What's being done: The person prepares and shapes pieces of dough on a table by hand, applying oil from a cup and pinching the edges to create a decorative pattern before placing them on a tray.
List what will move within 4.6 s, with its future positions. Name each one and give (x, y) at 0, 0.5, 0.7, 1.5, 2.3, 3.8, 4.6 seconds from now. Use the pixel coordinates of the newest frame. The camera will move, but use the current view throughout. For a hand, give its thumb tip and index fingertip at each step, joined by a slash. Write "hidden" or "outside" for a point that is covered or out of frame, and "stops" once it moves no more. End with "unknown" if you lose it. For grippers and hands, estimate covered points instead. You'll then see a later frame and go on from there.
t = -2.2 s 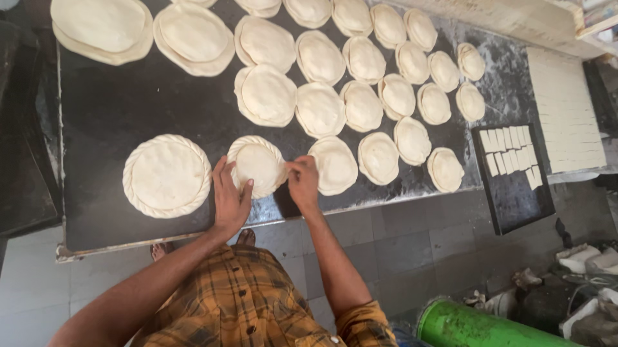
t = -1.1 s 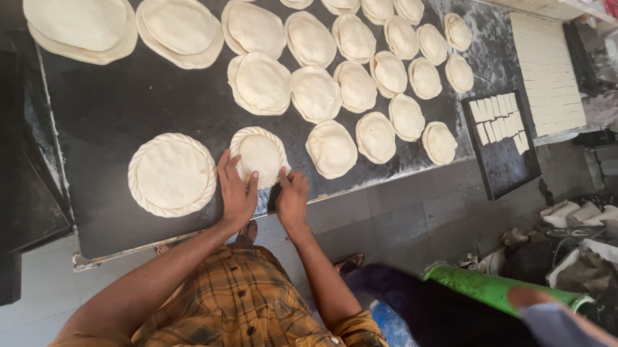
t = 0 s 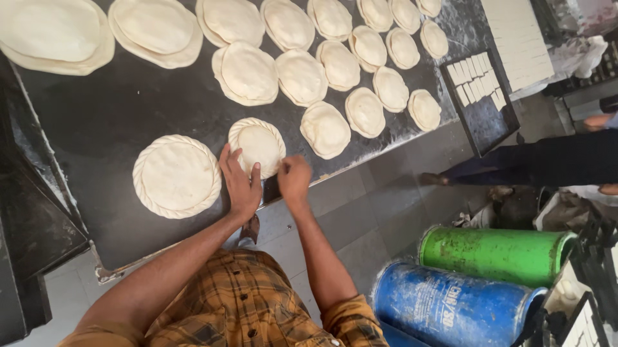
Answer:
round filled dough pie: (257, 147) (259, 144) (259, 144) (268, 142) (265, 151) (278, 149) (264, 158)
left hand: (256, 162)/(239, 148) (259, 160)/(242, 145) (258, 160)/(242, 146) (278, 183)/(267, 148) (278, 175)/(254, 138) (262, 158)/(252, 144) (257, 137)/(238, 127)
right hand: (283, 164)/(283, 160) (285, 166)/(288, 167) (282, 162)/(285, 162) (271, 205)/(273, 146) (276, 193)/(262, 134) (280, 186)/(277, 138) (263, 142)/(267, 132)

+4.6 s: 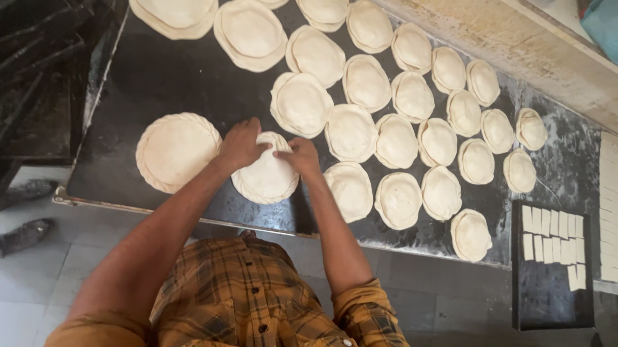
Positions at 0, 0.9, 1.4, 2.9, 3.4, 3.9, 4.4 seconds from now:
round filled dough pie: (266, 170) (270, 176) (284, 169) (109, 57) (92, 60) (86, 54) (86, 54)
left hand: (269, 147)/(257, 131) (263, 174)/(265, 155) (273, 166)/(279, 150) (74, 46)/(57, 37) (3, 52)/outside (66, 78)/(59, 66) (310, 183)/(311, 174)
right hand: (275, 156)/(285, 150) (283, 176)/(287, 165) (299, 177)/(301, 159) (110, 37)/(117, 18) (71, 92)/(56, 40) (88, 53)/outside (371, 194)/(376, 192)

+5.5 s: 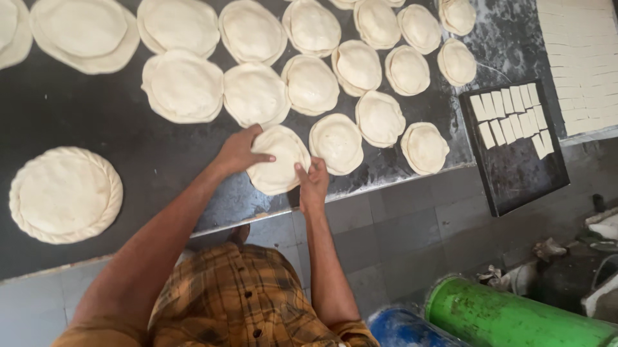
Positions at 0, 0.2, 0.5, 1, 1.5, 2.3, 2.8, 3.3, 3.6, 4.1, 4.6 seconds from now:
round filled dough pie: (278, 160) (251, 163) (190, 182) (183, 181) (186, 175) (193, 173) (193, 177) (186, 177) (191, 175) (178, 164) (176, 163)
left hand: (274, 159)/(263, 137) (251, 168)/(235, 146) (195, 195)/(144, 169) (213, 183)/(197, 151) (219, 184)/(205, 150) (220, 194)/(214, 158) (222, 159)/(218, 136) (223, 152)/(224, 146) (199, 146)/(203, 130) (189, 172)/(183, 153) (188, 170)/(181, 150)
right hand: (296, 164)/(306, 157) (283, 155)/(289, 145) (230, 142)/(236, 127) (218, 189)/(223, 152) (237, 214)/(232, 164) (237, 229)/(228, 198) (232, 151)/(236, 144) (237, 170)/(230, 160) (243, 160)/(245, 150) (246, 176)/(235, 163) (242, 171)/(239, 161)

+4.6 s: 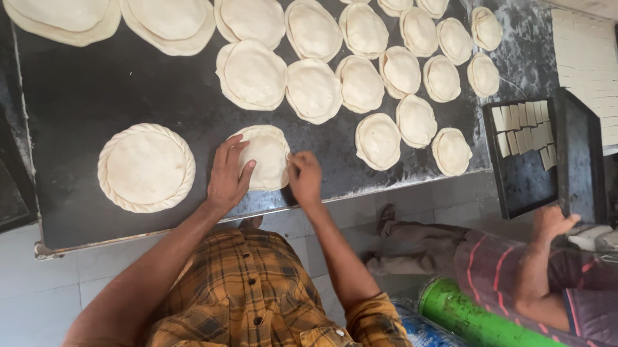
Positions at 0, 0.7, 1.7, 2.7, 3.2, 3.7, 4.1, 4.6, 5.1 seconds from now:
left hand: (252, 162)/(246, 143) (250, 160)/(243, 141) (249, 156)/(243, 141) (246, 151)/(242, 136) (247, 150)/(244, 134) (254, 133)/(247, 123) (265, 140)/(260, 131) (255, 173)/(243, 162) (242, 172)/(234, 177)
right hand: (290, 165)/(289, 156) (289, 173)/(287, 163) (288, 174)/(295, 168) (271, 190)/(273, 176) (268, 182)/(272, 173) (276, 155)/(288, 151) (278, 159)/(295, 154) (286, 141)/(292, 123) (290, 138)/(292, 133)

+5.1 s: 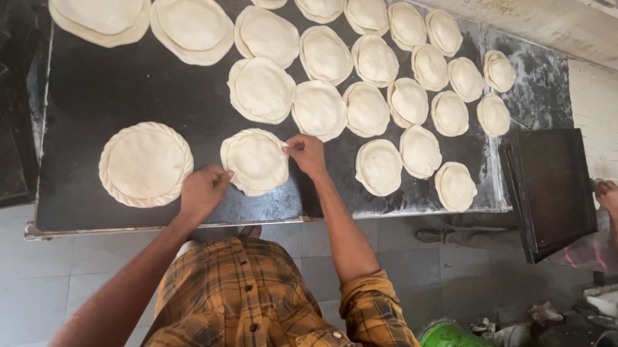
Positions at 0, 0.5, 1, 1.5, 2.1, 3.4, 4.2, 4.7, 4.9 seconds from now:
round filled dough pie: (255, 161) (256, 157) (255, 154) (253, 155) (252, 151) (246, 143) (246, 143) (246, 140) (252, 147)
left hand: (230, 174)/(222, 178) (229, 172)/(224, 176) (230, 169)/(225, 175) (230, 170)/(224, 177) (229, 167)/(223, 175) (226, 164)/(220, 173) (228, 166)/(223, 172) (231, 133)/(226, 135) (254, 129)/(245, 111)
right hand: (285, 147)/(288, 143) (288, 155)/(294, 142) (287, 167)/(284, 156) (280, 177)/(278, 162) (276, 181)/(277, 166) (260, 186)/(267, 172) (265, 176)/(276, 176) (245, 185)/(254, 170) (271, 169)/(277, 163)

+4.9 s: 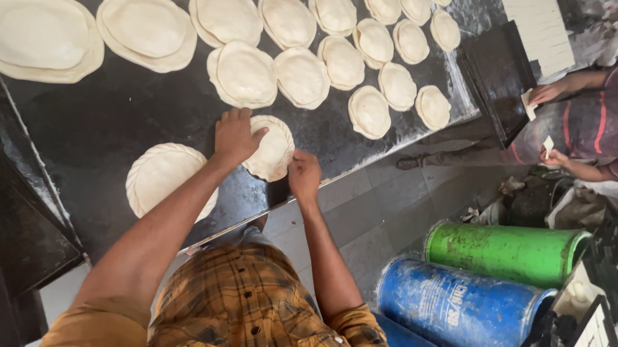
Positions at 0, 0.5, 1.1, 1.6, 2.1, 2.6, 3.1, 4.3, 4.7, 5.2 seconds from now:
left hand: (265, 131)/(250, 116) (278, 148)/(262, 128) (264, 165)/(241, 155) (254, 165)/(244, 160) (255, 163)/(249, 160) (256, 165)/(250, 160) (258, 161)/(249, 160) (254, 162)/(248, 161) (254, 161)/(249, 160) (273, 129)/(254, 116)
right hand: (289, 161)/(292, 154) (276, 156)/(294, 144) (288, 129)/(288, 120) (306, 150)/(294, 139) (301, 148)/(295, 137) (297, 140)/(299, 135) (297, 149)/(304, 142) (292, 159)/(295, 155) (282, 174)/(285, 159) (275, 137)/(285, 134)

